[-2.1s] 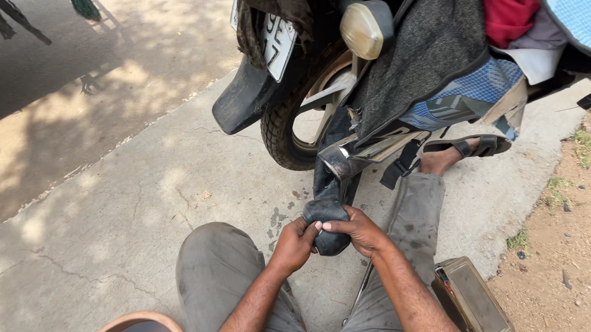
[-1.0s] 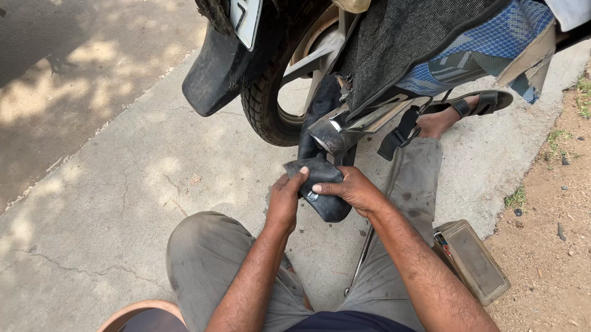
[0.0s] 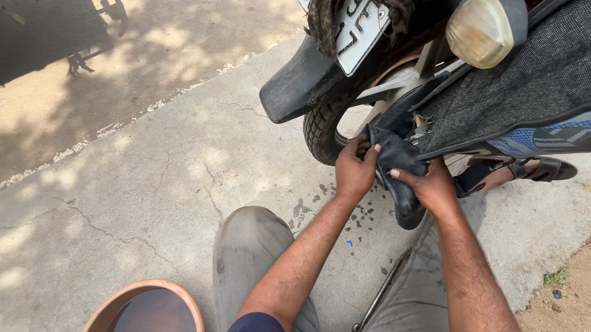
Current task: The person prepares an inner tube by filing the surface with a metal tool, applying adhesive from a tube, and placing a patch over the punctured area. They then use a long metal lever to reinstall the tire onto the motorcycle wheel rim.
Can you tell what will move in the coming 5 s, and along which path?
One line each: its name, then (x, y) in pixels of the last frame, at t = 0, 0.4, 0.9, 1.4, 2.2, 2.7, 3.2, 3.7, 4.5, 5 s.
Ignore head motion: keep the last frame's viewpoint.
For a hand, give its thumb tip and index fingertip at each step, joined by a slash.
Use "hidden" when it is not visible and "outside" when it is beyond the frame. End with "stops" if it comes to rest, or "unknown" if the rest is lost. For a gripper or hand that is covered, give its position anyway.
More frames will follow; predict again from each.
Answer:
long metal tire lever with socket end: (386, 284) (386, 284) (386, 284) (380, 279) (396, 250) (383, 266) (457, 258) (475, 280) (478, 278) (496, 238)
left hand: (377, 148)/(368, 138) (399, 185)/(390, 160) (391, 182)/(383, 157) (390, 185)/(381, 160) (401, 183)/(391, 158) (403, 184)/(393, 158) (403, 189)/(394, 163) (403, 186)/(393, 161) (391, 187)/(381, 162) (388, 187)/(382, 161)
right hand: (392, 174)/(414, 146) (391, 172)/(416, 144) (400, 171)/(415, 156) (389, 257)/(395, 270) (387, 238)/(386, 248) (372, 258)/(374, 261) (443, 245)/(446, 259) (484, 238)/(479, 264) (455, 260)/(448, 278) (464, 207)/(444, 205)

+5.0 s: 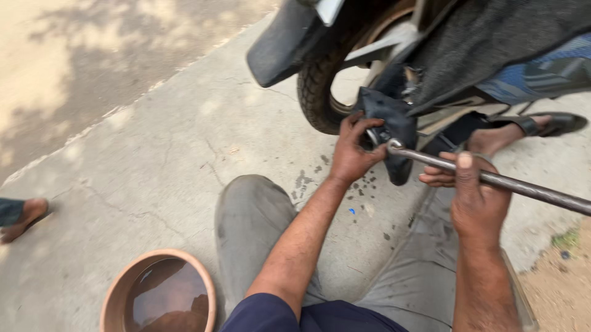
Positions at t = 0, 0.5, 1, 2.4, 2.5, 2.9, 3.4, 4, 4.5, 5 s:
black rubber inner tube: (390, 120) (405, 118) (389, 116) (391, 118) (389, 114) (395, 118) (392, 114) (389, 117) (390, 116) (386, 114)
long metal tire lever with socket end: (494, 179) (463, 158) (487, 181) (498, 198) (505, 212) (496, 216) (503, 211) (506, 201) (500, 189) (506, 184)
left hand: (388, 147)/(381, 120) (397, 152)/(393, 118) (387, 147)/(379, 119) (387, 152)/(380, 118) (387, 151)/(379, 117) (386, 154)/(380, 120) (389, 150)/(382, 116) (391, 147)/(381, 115) (387, 153)/(379, 120) (388, 152)/(376, 121)
right hand: (465, 156)/(445, 158) (442, 141)/(434, 143) (434, 142)/(420, 143) (443, 160)/(427, 156) (460, 168)/(442, 161) (439, 163)/(423, 160) (456, 168)/(437, 159) (454, 159)/(436, 155) (444, 146)/(426, 145) (455, 148)/(437, 144)

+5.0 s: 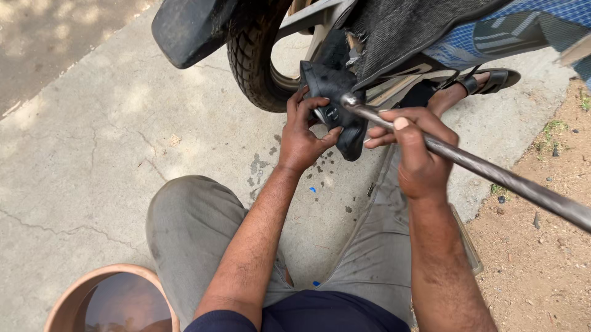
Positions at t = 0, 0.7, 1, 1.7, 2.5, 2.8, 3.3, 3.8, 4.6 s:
long metal tire lever with socket end: (457, 156) (451, 166) (451, 168) (447, 149) (452, 167) (451, 167) (433, 149) (438, 158) (450, 149)
right hand: (406, 123)/(388, 120) (386, 124)/(369, 120) (381, 122)/(364, 118) (380, 118)/(362, 116) (392, 126)/(373, 124) (395, 126)/(375, 123) (384, 122)/(369, 120) (384, 124)/(368, 122) (393, 122)/(378, 119)

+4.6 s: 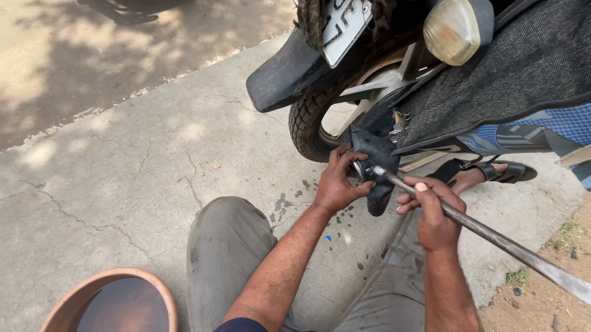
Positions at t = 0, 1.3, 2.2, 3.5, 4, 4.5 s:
long metal tire lever with socket end: (473, 225) (474, 241) (469, 228) (460, 205) (429, 174) (407, 153)
left hand: (373, 188)/(364, 157) (369, 185)/(363, 151) (367, 185)/(360, 152) (370, 185)/(360, 154) (382, 183)/(373, 149) (384, 182)/(374, 147)
right hand: (423, 190)/(409, 185) (431, 199)/(414, 194) (423, 187)/(407, 184) (424, 177)/(409, 175) unknown

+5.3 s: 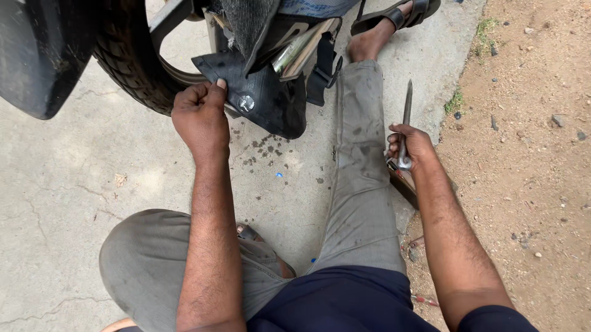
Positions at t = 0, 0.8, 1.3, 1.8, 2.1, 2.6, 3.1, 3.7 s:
black rubber inner tube: (257, 94) (330, 134) (374, 50) (317, 65) (225, 12) stops
long metal tire lever with socket end: (405, 129) (390, 109) stops
motorcycle rear wheel with black tire: (166, 46) (166, 46) (166, 46) (166, 46) (166, 46) (187, 45) (185, 45) (163, 38)
left hand: (222, 83)/(216, 91) (331, 152)/(333, 154) (367, 117)/(366, 126) (200, 154)/(195, 154) (144, 102)/(157, 105) (148, 103)/(164, 99) (147, 100)/(159, 98) (142, 96)/(167, 98)
right hand: (395, 128)/(392, 131) (370, 164)/(352, 172) outside (363, 50)/(365, 53) (266, 137)/(268, 137) (227, 85)/(223, 89) (212, 72)/(200, 74) (209, 53)/(193, 49)

